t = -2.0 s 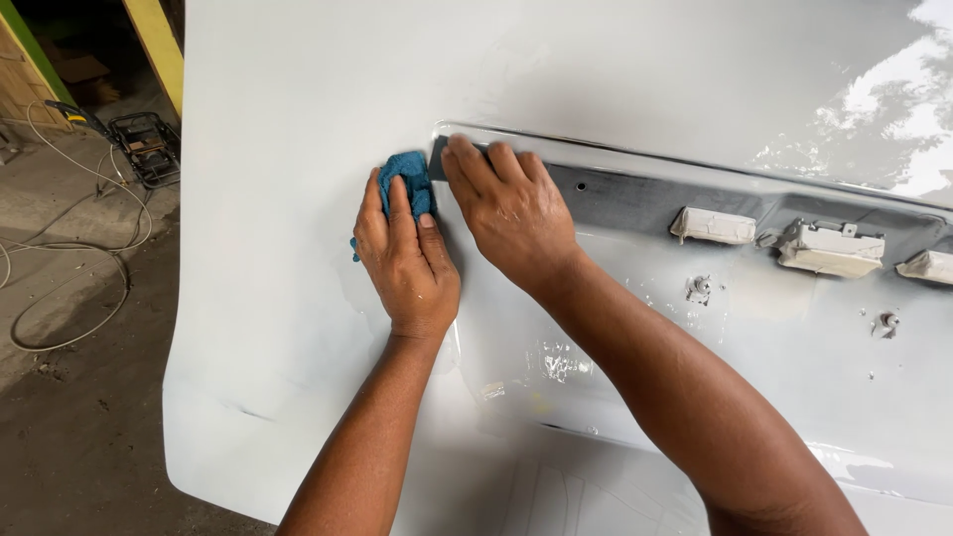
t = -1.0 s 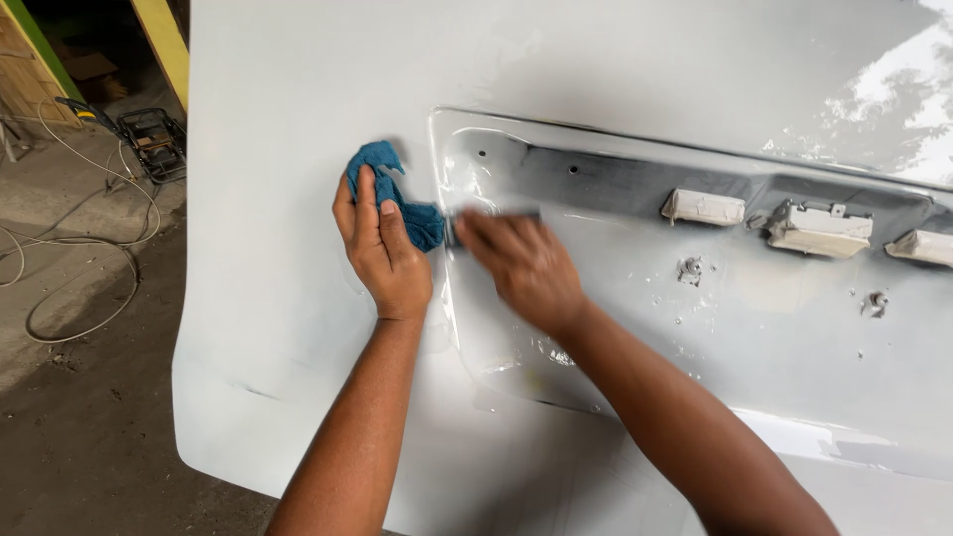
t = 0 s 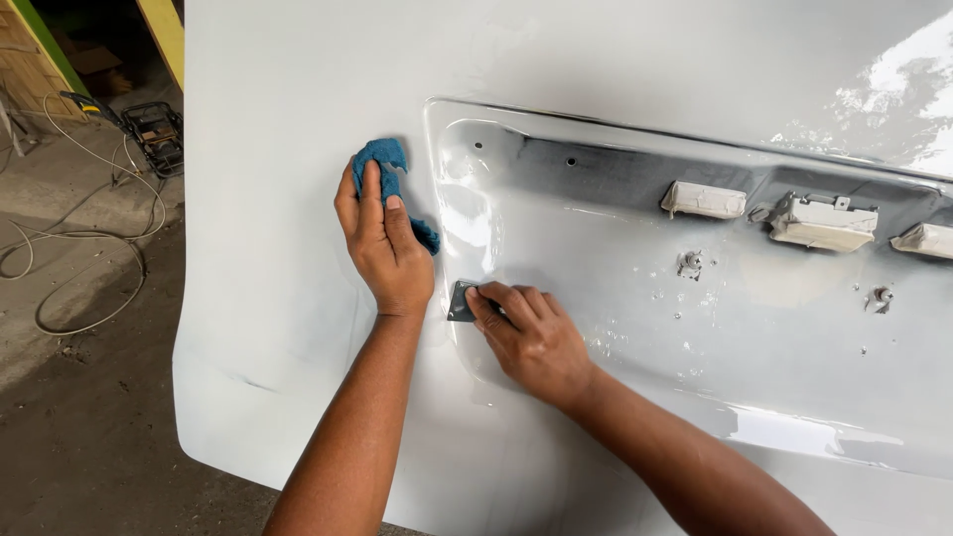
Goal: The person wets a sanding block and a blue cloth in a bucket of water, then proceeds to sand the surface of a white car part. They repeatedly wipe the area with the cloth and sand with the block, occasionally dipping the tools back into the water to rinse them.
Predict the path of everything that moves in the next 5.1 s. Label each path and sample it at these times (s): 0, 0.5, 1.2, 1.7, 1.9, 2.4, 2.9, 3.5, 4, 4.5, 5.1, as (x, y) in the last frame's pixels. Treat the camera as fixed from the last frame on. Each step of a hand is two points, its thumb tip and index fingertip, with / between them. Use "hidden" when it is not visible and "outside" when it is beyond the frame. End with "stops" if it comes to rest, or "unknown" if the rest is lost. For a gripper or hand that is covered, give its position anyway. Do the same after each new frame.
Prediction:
blue cloth: (387, 182) (389, 186) (402, 190) (411, 190) (409, 192) (414, 193) (416, 194) (495, 179) (580, 25) outside outside
dark grey sanding block: (469, 302) (473, 334) (590, 380) (606, 393) (624, 388) (527, 323) (500, 267) (667, 282) (778, 40) (869, 17) outside
left hand: (387, 198)/(374, 162) (388, 200)/(374, 163) (406, 206)/(393, 169) (417, 207)/(403, 170) (419, 206)/(407, 171) (420, 209)/(409, 172) (424, 211)/(410, 174) (489, 209)/(494, 174) (643, 68)/outside outside outside
right hand: (477, 318)/(465, 287) (496, 352)/(472, 330) (596, 410)/(569, 382) (574, 469)/(585, 386) (585, 476)/(601, 380) (506, 440)/(499, 330) (459, 360)/(471, 262) (696, 306)/(676, 272) (782, 90)/(784, 49) (799, 67)/outside outside

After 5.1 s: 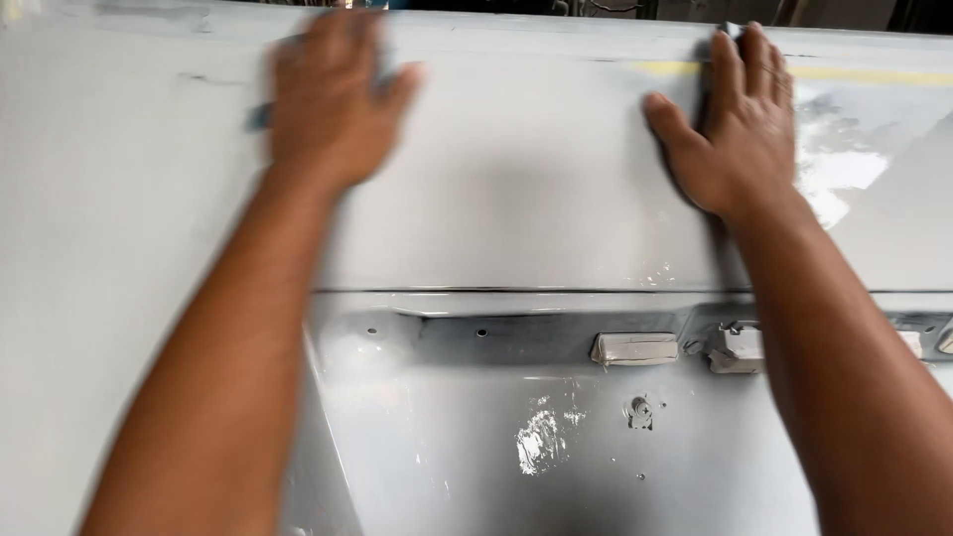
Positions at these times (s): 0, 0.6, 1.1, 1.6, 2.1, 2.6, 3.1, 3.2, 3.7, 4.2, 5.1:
blue cloth: (313, 89) (239, 129) (302, 143) (304, 147) (286, 152) (291, 154) (264, 164) (263, 167) (264, 172) (248, 167) (245, 168)
dark grey sanding block: (727, 67) (564, 57) (413, 73) (378, 48) (449, 59) (557, 66) (431, 57) (562, 49) (358, 39) (564, 52) (341, 80)
left hand: (418, 74)/(375, 17) (329, 153)/(263, 94) (393, 187)/(335, 118) (396, 194)/(337, 125) (383, 196)/(320, 127) (386, 195)/(325, 128) (356, 203)/(289, 136) (358, 204)/(289, 140) (353, 208)/(289, 140) (339, 203)/(273, 143) (314, 202)/(256, 140)
right hand: (651, 97)/(726, 30) (561, 96)/(552, 52) (452, 104)/(403, 85) (374, 99)/(338, 51) (458, 75)/(450, 49) (564, 78)/(558, 62) (452, 67)/(437, 51) (577, 67)/(566, 43) (312, 84)/(329, 18) (582, 78)/(568, 44) (310, 141)/(306, 68)

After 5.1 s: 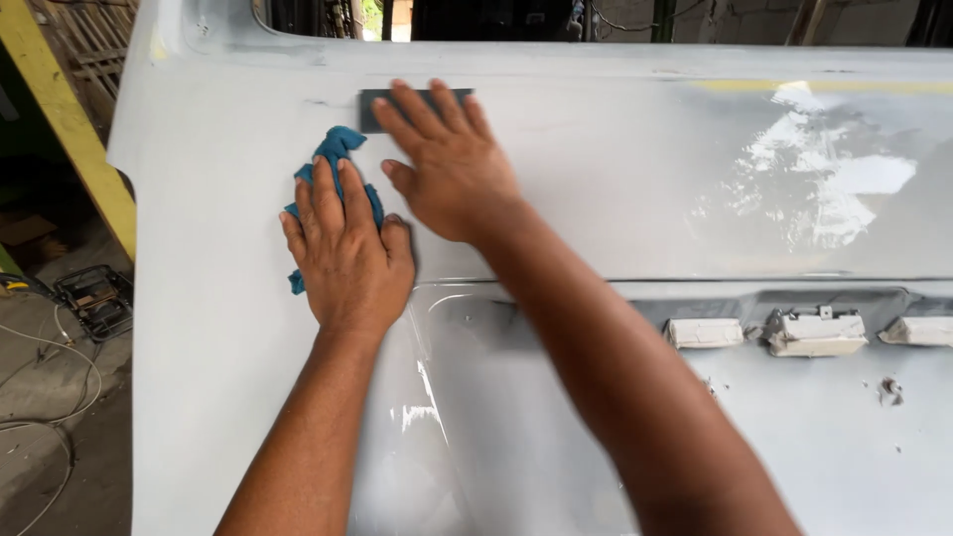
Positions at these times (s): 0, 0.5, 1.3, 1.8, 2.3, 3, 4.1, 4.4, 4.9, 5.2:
dark grey sanding block: (415, 110) (502, 101) (473, 102) (442, 153) (526, 188) (426, 265) (455, 138) (632, 62) (705, 76) (397, 90)
left hand: (390, 220)/(339, 166) (383, 217)/(334, 169) (377, 222)/(330, 168) (399, 234)/(359, 175) (396, 228)/(355, 174) (388, 217)/(345, 164) (395, 221)/(345, 169) (395, 220)/(346, 167) (398, 228)/(352, 169) (405, 226)/(357, 167)
right hand: (387, 165)/(384, 100) (466, 166)/(472, 106) (450, 155)/(446, 91) (428, 211)/(429, 144) (515, 255)/(533, 184) (419, 341)/(430, 262) (422, 187)/(441, 112) (574, 89)/(629, 39) (658, 102)/(711, 50) (384, 144)/(387, 79)

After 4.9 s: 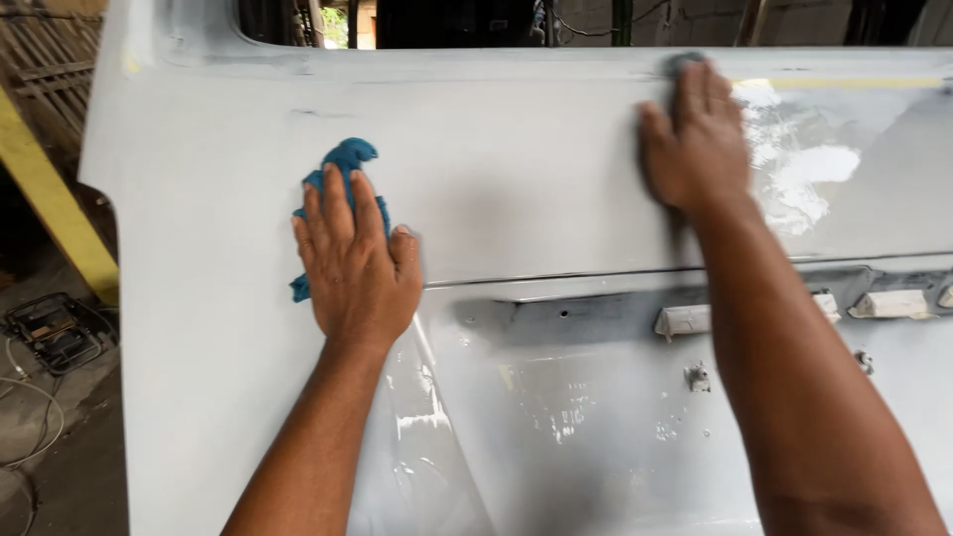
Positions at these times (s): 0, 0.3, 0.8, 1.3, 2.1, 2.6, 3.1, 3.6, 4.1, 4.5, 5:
blue cloth: (341, 201) (346, 196) (416, 169) (401, 152) (385, 146) (318, 200) (312, 204) stops
dark grey sanding block: (685, 80) (393, 97) (814, 125) (786, 142) (816, 130) (630, 107) (436, 144) (379, 153) (578, 186) (857, 212) (561, 201)
left hand: (398, 231)/(351, 174) (405, 229)/(356, 172) (503, 193)/(440, 140) (465, 175)/(414, 131) (466, 149)/(403, 113) (380, 226)/(325, 181) (377, 226)/(323, 181) (370, 234)/(324, 184) stops
right hand: (643, 105)/(689, 56) (381, 149)/(383, 85) (770, 146)/(808, 101) (760, 182)/(792, 130) (769, 174)/(818, 115) (590, 178)/(624, 97) (437, 213)/(438, 136) (381, 221)/(371, 150) (555, 268)/(577, 194) (752, 232)/(818, 190) (543, 291)/(558, 206)

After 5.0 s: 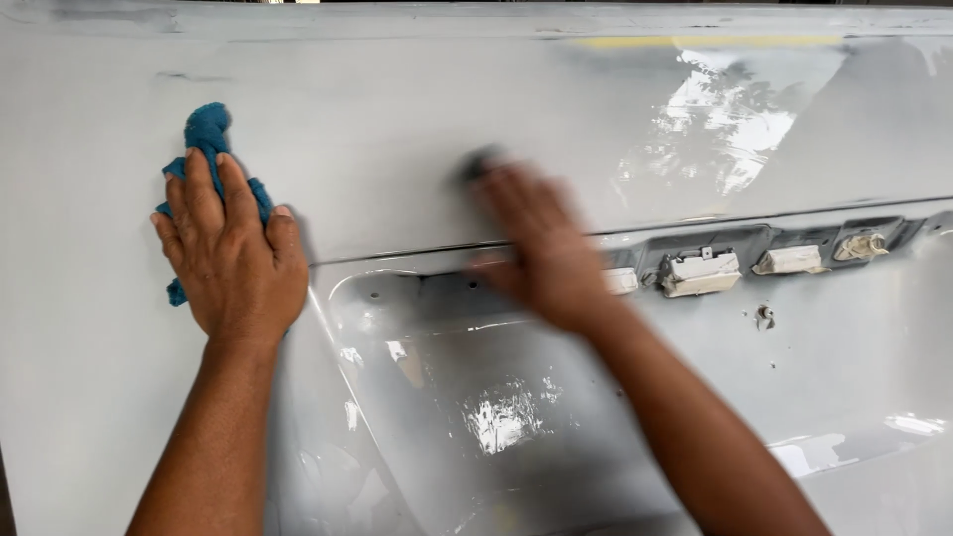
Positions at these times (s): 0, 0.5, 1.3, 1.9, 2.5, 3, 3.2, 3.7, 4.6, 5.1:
blue cloth: (210, 182) (209, 181) (209, 191) (202, 189) (204, 195) (268, 144) (268, 143) (257, 142) (239, 149) (243, 149)
dark grey sanding block: (485, 174) (326, 210) (455, 40) (275, 157) (420, 33) (384, 204) (483, 62) (393, 93) (342, 100) (400, 130)
left hand: (280, 211)/(223, 158) (283, 211)/(227, 158) (275, 210)/(222, 170) (271, 204)/(213, 169) (282, 207)/(214, 169) (338, 166)/(295, 111) (338, 168)/(296, 114) (327, 170)/(284, 116) (310, 163)/(256, 125) (302, 161)/(253, 127)
right hand: (472, 267)/(483, 179) (337, 311)/(327, 214) (422, 107)/(456, 27) (318, 239)/(279, 157) (401, 123)/(422, 27) (416, 306)/(383, 209) (455, 139)/(484, 47) (397, 202)/(405, 95) (364, 198)/(350, 95) (436, 202)/(407, 134)

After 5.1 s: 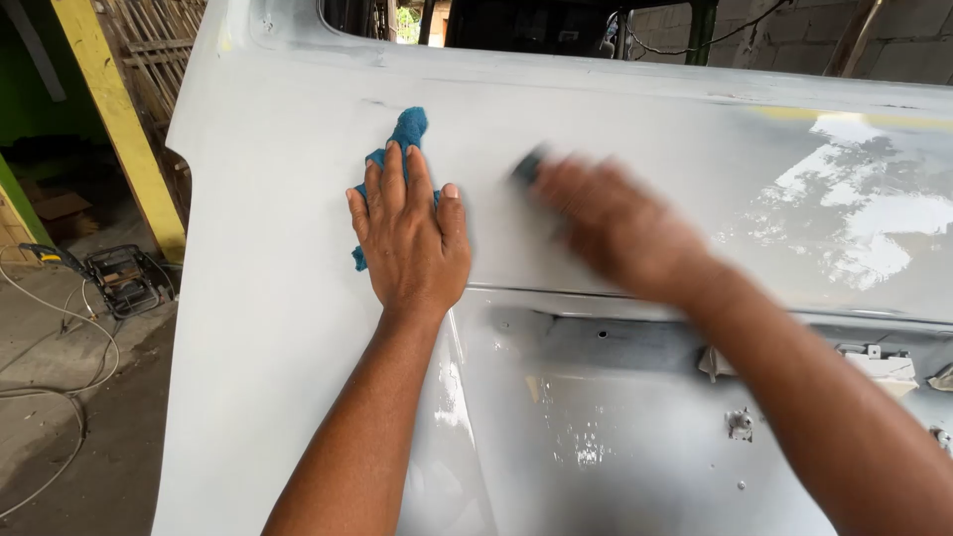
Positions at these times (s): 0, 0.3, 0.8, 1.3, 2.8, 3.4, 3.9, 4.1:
blue cloth: (398, 174) (402, 178) (403, 175) (404, 175) (823, 169) (448, 172) (397, 185) (403, 186)
dark grey sanding block: (538, 171) (473, 179) (467, 162) (737, 173) (916, 191) (817, 172) (859, 155) (496, 253)
left hand: (446, 190)/(406, 156) (448, 192)/(410, 158) (435, 191)/(407, 155) (442, 188)/(404, 155) (894, 217)/(863, 148) (500, 186)/(444, 144) (453, 204)/(399, 159) (454, 207)/(403, 159)
right hand: (559, 242)/(543, 176) (490, 261)/(484, 181) (476, 245)/(472, 165) (664, 238)/(738, 164) (906, 234)/(924, 182) (729, 237)/(816, 164) (747, 201)/(838, 152) (498, 347)/(508, 236)

